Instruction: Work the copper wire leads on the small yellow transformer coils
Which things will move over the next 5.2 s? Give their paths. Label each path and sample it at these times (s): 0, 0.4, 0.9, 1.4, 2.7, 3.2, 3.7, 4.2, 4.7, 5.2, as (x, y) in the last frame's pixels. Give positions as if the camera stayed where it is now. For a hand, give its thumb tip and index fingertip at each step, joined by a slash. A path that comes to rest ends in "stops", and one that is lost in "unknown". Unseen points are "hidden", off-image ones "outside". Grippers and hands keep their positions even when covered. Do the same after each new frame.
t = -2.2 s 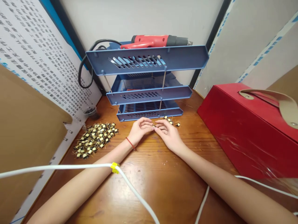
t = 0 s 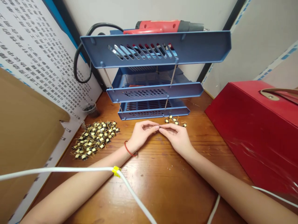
left hand: (161, 128)/(160, 126) (159, 126)/(155, 127) (154, 120)/(151, 122) (158, 124)/(152, 135) (157, 123)/(155, 136) (147, 115)/(148, 126) (159, 125)/(157, 127) stops
right hand: (159, 129)/(159, 128) (160, 128)/(162, 129) (162, 126)/(165, 127) (160, 128)/(163, 129) (161, 127)/(164, 128) (165, 124)/(167, 125) (163, 125)/(165, 127) stops

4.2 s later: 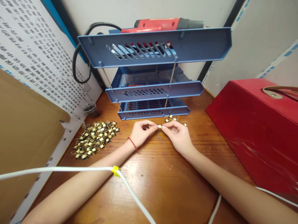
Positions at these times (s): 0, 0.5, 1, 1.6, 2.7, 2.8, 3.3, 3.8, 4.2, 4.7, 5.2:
left hand: (159, 127)/(158, 128) (159, 127)/(158, 128) (159, 127)/(158, 128) (156, 125)/(154, 126) (157, 123)/(154, 134) (156, 122)/(153, 133) (149, 116)/(148, 119) (161, 129)/(161, 127) (161, 126)/(159, 125) (159, 125)/(158, 126) (161, 128)/(159, 127)

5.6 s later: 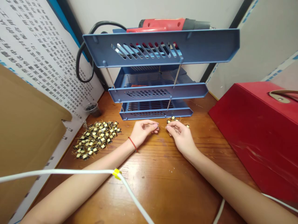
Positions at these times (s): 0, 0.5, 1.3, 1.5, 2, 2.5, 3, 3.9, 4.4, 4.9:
small yellow transformer coil with copper leads: (158, 128) (159, 129) (159, 129) (160, 129) (160, 130) (161, 130) (161, 133) (160, 131) stops
left hand: (161, 126)/(159, 126) (162, 129)/(160, 126) (162, 128)/(160, 129) (163, 128)/(161, 129) (163, 129)/(161, 126) (162, 129)/(161, 128) (164, 133)/(162, 133) (162, 130)/(159, 133) stops
right hand: (165, 127)/(167, 128) (167, 126)/(163, 129) (166, 127)/(167, 128) (167, 127)/(167, 127) (164, 127)/(165, 127) (162, 129)/(163, 131) (164, 130)/(165, 133) (162, 133)/(162, 139) (161, 132)/(163, 133) (162, 131)/(162, 131)

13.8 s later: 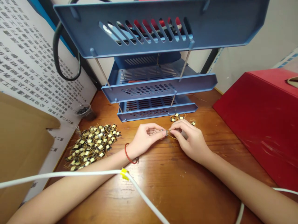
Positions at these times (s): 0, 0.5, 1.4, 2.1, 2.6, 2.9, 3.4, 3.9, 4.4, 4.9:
left hand: (169, 133)/(167, 133) (170, 138)/(168, 138) (167, 132)/(164, 133) (167, 133)/(164, 132) (167, 132)/(165, 132) (167, 132)/(165, 131) (167, 134)/(166, 133) (167, 134)/(166, 135) (168, 138)/(167, 139) (167, 133)/(164, 133)
right hand: (173, 129)/(171, 134) (171, 133)/(168, 138) (170, 133)/(168, 138) (170, 133)/(170, 137) (169, 133)/(169, 135) (169, 131)/(169, 133) (167, 131)/(168, 135) (171, 130)/(171, 136) (171, 134)/(167, 139) (168, 133)/(168, 137)

